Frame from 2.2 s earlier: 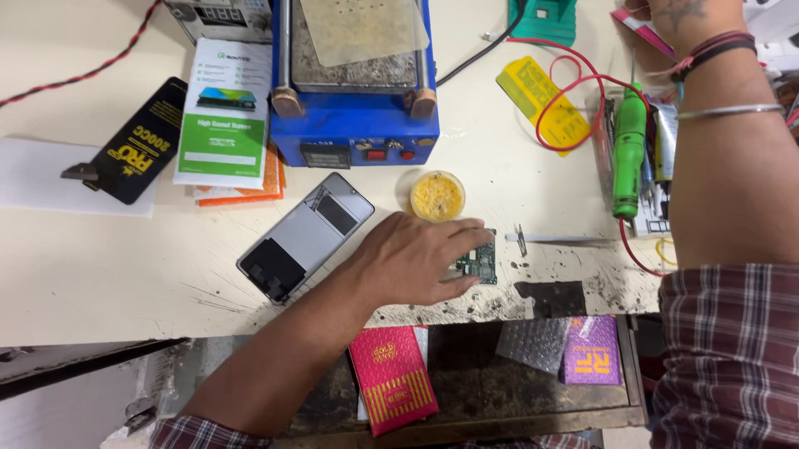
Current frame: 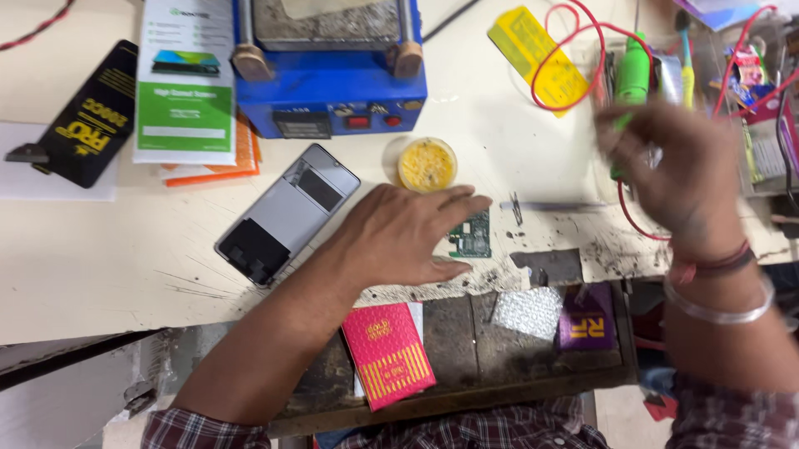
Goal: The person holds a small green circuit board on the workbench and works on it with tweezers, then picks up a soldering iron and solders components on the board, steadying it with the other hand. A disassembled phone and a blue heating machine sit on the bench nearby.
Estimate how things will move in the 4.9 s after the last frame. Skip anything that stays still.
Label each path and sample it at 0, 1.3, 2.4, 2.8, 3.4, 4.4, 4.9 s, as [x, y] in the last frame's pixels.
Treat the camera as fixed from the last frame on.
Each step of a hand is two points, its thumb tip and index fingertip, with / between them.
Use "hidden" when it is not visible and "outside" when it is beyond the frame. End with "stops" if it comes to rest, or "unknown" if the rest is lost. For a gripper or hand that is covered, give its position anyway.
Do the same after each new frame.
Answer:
small green circuit board: [469, 233] [417, 208] [409, 178] [409, 175] [409, 164] [410, 157] [412, 156]
small thin metal blade: [516, 210] [464, 196] [463, 191] [464, 189] [464, 191] [469, 168] [466, 172]
left hand: [463, 274]/[484, 196] [406, 243]/[432, 170] [397, 219]/[425, 135] [397, 215]/[425, 130] [397, 204]/[425, 116] [398, 198]/[430, 96] [402, 196]/[434, 94]

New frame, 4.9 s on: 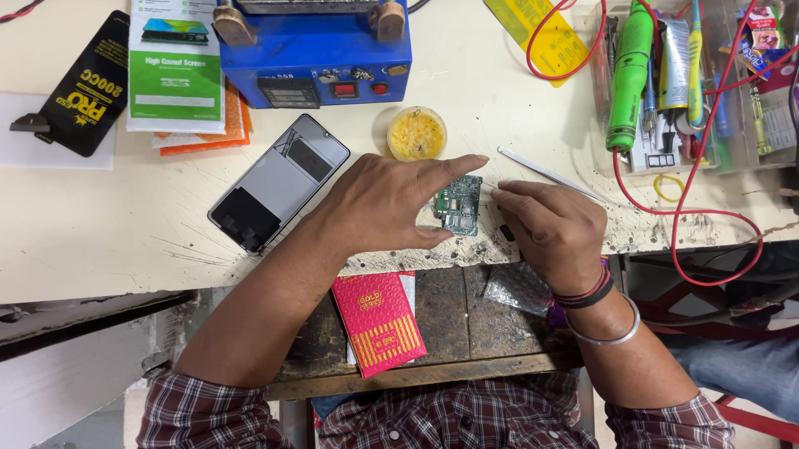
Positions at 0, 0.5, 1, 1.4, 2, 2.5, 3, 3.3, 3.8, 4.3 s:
small green circuit board: [458, 205] [458, 199] [454, 195] [451, 189] [450, 179] [453, 178] [462, 178] [461, 185] [452, 189] [453, 178]
small thin metal blade: [492, 187] [490, 180] [485, 177] [483, 171] [479, 185] [469, 188] [471, 187] [467, 193] [462, 203] [460, 201]
left hand: [446, 237]/[482, 152] [445, 232]/[482, 142] [443, 228]/[479, 132] [441, 221]/[475, 126] [439, 211]/[469, 134] [439, 206]/[458, 142] [442, 198]/[465, 140] [439, 211]/[471, 139] [436, 219]/[464, 145] [440, 213]/[467, 138]
right hand: [501, 205]/[498, 192] [507, 199]/[496, 184] [506, 200]/[491, 184] [502, 203]/[489, 182] [500, 187]/[491, 179] [485, 198]/[478, 182] [488, 200]/[480, 185] [485, 205]/[478, 188] [477, 218]/[469, 201] [477, 217]/[472, 200]

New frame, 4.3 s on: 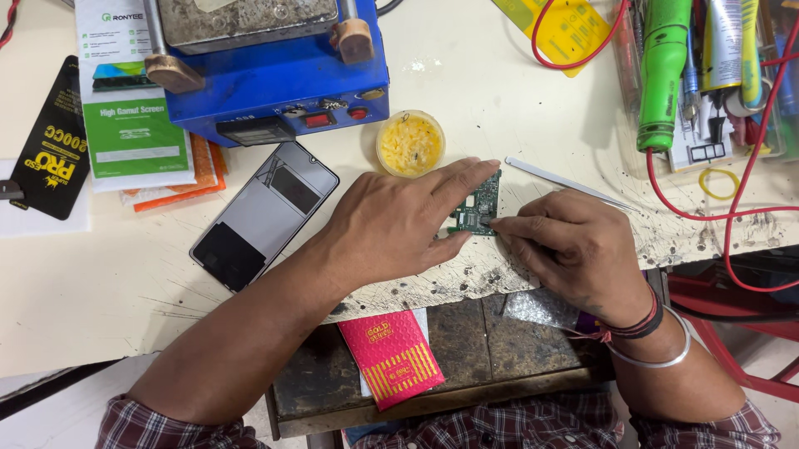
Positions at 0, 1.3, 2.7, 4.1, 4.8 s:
small green circuit board: [478, 203] [483, 201] [487, 211] [473, 229] [474, 229]
small thin metal blade: [488, 223] [495, 218] [499, 225] [485, 244] [485, 243]
left hand: [466, 241]/[492, 157] [474, 239]/[498, 151] [477, 247]/[498, 162] [467, 264]/[484, 178] [468, 264]/[485, 177]
right hand: [509, 240]/[502, 223] [519, 239]/[506, 222] [522, 250]/[509, 231] [508, 266]/[494, 246] [510, 268]/[494, 249]

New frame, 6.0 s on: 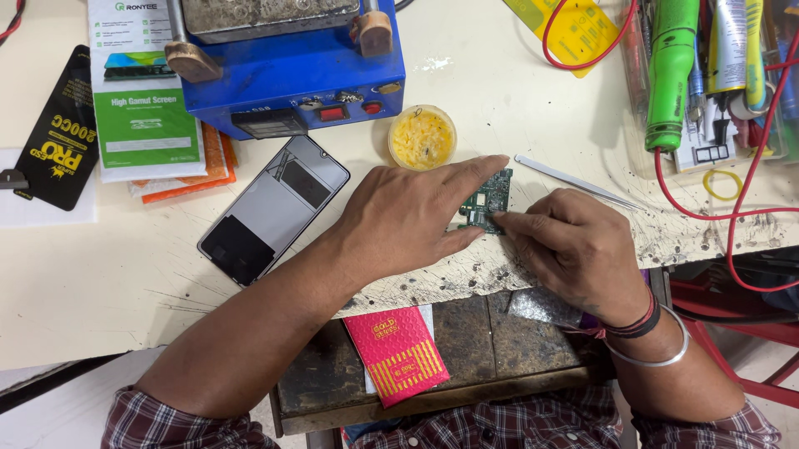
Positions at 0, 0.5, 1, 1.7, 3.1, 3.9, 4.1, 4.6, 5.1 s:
small thin metal blade: [491, 216] [489, 217] [488, 222] [489, 221] [506, 221] [534, 198] [534, 201] [519, 221] [537, 188]
left hand: [479, 238]/[498, 151] [480, 238]/[498, 151] [480, 241]/[498, 148] [478, 243]/[494, 148] [491, 248]/[512, 158] [495, 243]/[505, 159] [505, 229]/[506, 173] [514, 226]/[500, 215] [502, 204]/[481, 195]
right hand: [513, 240]/[500, 219] [514, 241]/[500, 219] [517, 246]/[498, 224] [520, 246]/[501, 225] [532, 239]/[515, 224] [552, 210]/[545, 200] [550, 214]/[544, 202] [537, 229]/[532, 218] [552, 193]/[556, 193]

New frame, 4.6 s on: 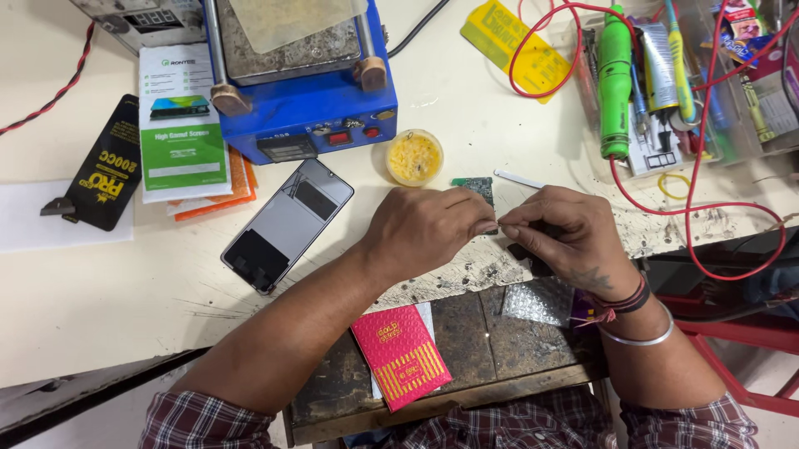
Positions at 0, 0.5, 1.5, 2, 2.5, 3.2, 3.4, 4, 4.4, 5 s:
small green circuit board: [474, 195] [473, 214] [475, 215] [474, 212] [472, 211] [466, 215] [464, 216] [463, 215] [460, 214] [455, 215]
small thin metal blade: [498, 224] [511, 197] [479, 194] [493, 195] [490, 200] [484, 201] [482, 206] [480, 206] stops
left hand: [493, 226]/[481, 218] [480, 206]/[463, 200] [453, 219]/[456, 197] [467, 233]/[460, 190] [463, 236]/[454, 193] [455, 242]/[456, 188] [455, 241]/[455, 188] [455, 241]/[454, 187] [454, 240]/[453, 185] [450, 239]/[447, 183]
right hand: [514, 230]/[509, 221] [523, 200]/[527, 199] [494, 192]/[489, 189] [506, 197]/[505, 187] [508, 208]/[501, 195] [498, 211]/[491, 196] [498, 216]/[492, 203] [495, 218]/[488, 204] [490, 222]/[485, 207] [488, 218]/[484, 203]

